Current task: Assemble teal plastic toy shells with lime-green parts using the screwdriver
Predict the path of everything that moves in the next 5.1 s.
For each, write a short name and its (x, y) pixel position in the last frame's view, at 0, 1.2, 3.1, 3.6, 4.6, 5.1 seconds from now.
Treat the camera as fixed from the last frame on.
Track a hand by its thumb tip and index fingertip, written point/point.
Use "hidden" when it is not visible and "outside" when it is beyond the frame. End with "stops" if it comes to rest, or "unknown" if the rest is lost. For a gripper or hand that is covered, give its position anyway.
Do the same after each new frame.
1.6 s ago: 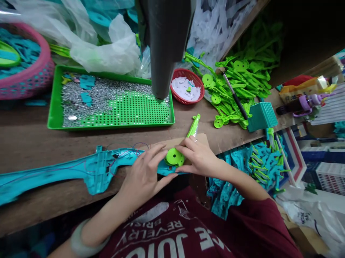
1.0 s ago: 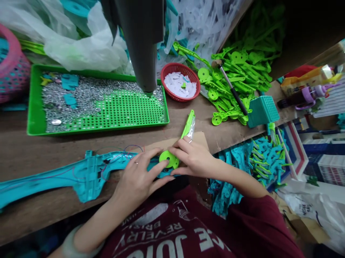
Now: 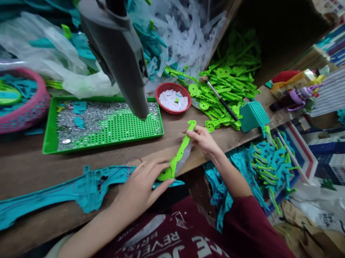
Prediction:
grey electric screwdriver: (120, 56) (120, 56) (135, 58) (168, 46) (169, 94) (176, 85)
long teal toy shell with wires: (87, 189) (46, 194) (8, 201) (24, 180) (70, 187) (72, 197)
lime-green toy arm with disc and clear blade: (180, 153) (178, 150) (152, 157) (140, 146) (165, 152) (169, 157)
left hand: (173, 178)/(173, 166) (179, 165)/(177, 164) (161, 162)/(164, 155) unknown
right hand: (186, 131)/(184, 133) (181, 146)/(181, 148) (128, 104)/(131, 85) (144, 68)/(149, 70) (141, 106)/(146, 102) (152, 99)/(156, 97)

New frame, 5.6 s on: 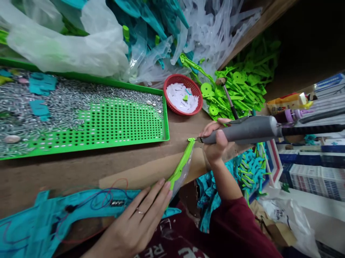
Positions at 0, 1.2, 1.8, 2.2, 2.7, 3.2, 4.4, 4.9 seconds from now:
grey electric screwdriver: (245, 130) (260, 140) (204, 95) (199, 96) (204, 95) (239, 121) (194, 108) (249, 164)
long teal toy shell with wires: (35, 226) (36, 231) (4, 243) (40, 228) (33, 230) (35, 221) (43, 219) (46, 218)
lime-green toy arm with disc and clear blade: (182, 165) (177, 173) (170, 178) (180, 166) (177, 169) (179, 162) (172, 168) (178, 162)
left hand: (157, 219)/(171, 194) (168, 199)/(167, 170) (154, 191)/(160, 168) (163, 208)/(177, 187) (156, 213)/(171, 189) (155, 216)/(170, 190) (156, 207)/(169, 185) (156, 206)/(170, 185)
right hand: (218, 130)/(220, 122) (247, 147)/(231, 117) (163, 105)/(166, 99) (160, 107)/(165, 99) (172, 105)/(175, 102) (214, 122)/(216, 116) (153, 123)/(155, 103) (211, 165)/(216, 147)

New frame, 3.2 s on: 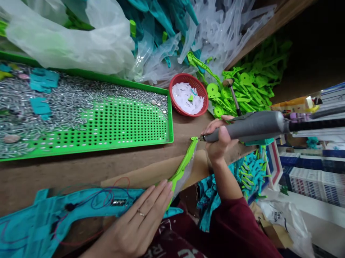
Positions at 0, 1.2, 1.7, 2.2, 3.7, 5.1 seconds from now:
grey electric screwdriver: (249, 128) (205, 114) (264, 179) hidden (271, 215) (208, 157)
long teal toy shell with wires: (35, 226) (43, 223) (46, 222) (47, 223) (60, 214) (39, 256)
lime-green toy arm with disc and clear blade: (183, 166) (178, 172) (183, 165) (183, 166) (184, 161) (190, 156)
left hand: (158, 222)/(173, 195) (158, 212)/(172, 190) (159, 211)/(173, 190) (159, 211)/(172, 189) (163, 198)/(173, 181) outside/(77, 222)
right hand: (222, 127)/(224, 120) (161, 128)/(163, 106) (220, 175)/(227, 156) unknown

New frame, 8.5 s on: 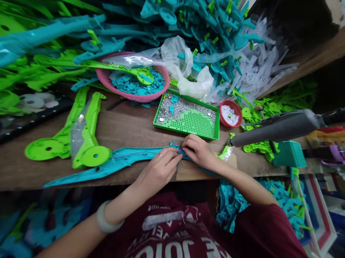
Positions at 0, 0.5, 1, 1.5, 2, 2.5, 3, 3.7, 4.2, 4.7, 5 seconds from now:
long teal toy shell with wires: (177, 152) (179, 154) (181, 154) (183, 154) (184, 154) (180, 154) stops
left hand: (176, 163)/(186, 157) (176, 162)/(183, 157) (183, 158)/(178, 160) (183, 158)/(178, 160) (181, 162)/(187, 157) (178, 164)/(182, 159) (180, 167)/(181, 159) (182, 167)/(186, 155) (180, 166)/(182, 161) (181, 164)/(181, 154) (182, 165)/(185, 159)
right hand: (183, 148)/(182, 151) (188, 171)/(185, 165) (201, 155)/(196, 156) (198, 156)/(196, 157) (201, 167)/(196, 166) (201, 165)/(196, 164) (190, 154)/(191, 156) (192, 151)/(192, 154) (190, 152)/(188, 154) (189, 151)/(189, 153) (190, 152)/(191, 156)

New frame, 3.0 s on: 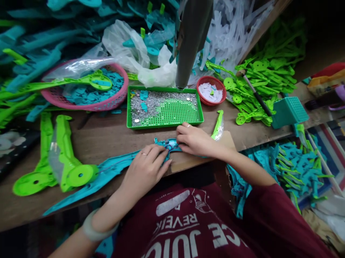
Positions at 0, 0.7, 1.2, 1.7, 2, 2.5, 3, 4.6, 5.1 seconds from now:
long teal toy shell with wires: (166, 147) (163, 145) (164, 145) (165, 147) (164, 147) (171, 145) (169, 144) (162, 148) (142, 160)
left hand: (169, 160)/(169, 152) (172, 159)/(172, 147) (169, 159)/(170, 154) (169, 157)/(166, 147) (171, 158)/(173, 151) (176, 153)/(177, 149) (177, 153)/(178, 150) (175, 151)/(176, 149) (169, 148)/(165, 139)
right hand: (178, 145)/(180, 146) (178, 141)/(179, 144) (176, 142)/(176, 145) (176, 142)/(178, 143) (177, 143)/(180, 146) (179, 140)/(180, 143) (182, 141)/(181, 142) (181, 143)/(179, 147) (119, 181)/(113, 173)

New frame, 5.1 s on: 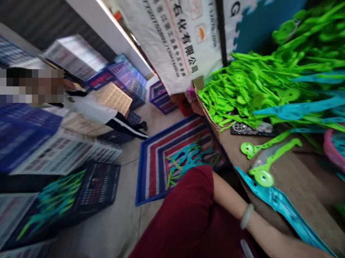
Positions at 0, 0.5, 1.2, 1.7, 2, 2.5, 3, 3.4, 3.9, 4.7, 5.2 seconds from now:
long teal toy shell with wires: (286, 211) (291, 216) outside outside outside outside outside outside outside outside outside
left hand: outside/(341, 250) outside outside outside outside outside outside outside outside outside outside

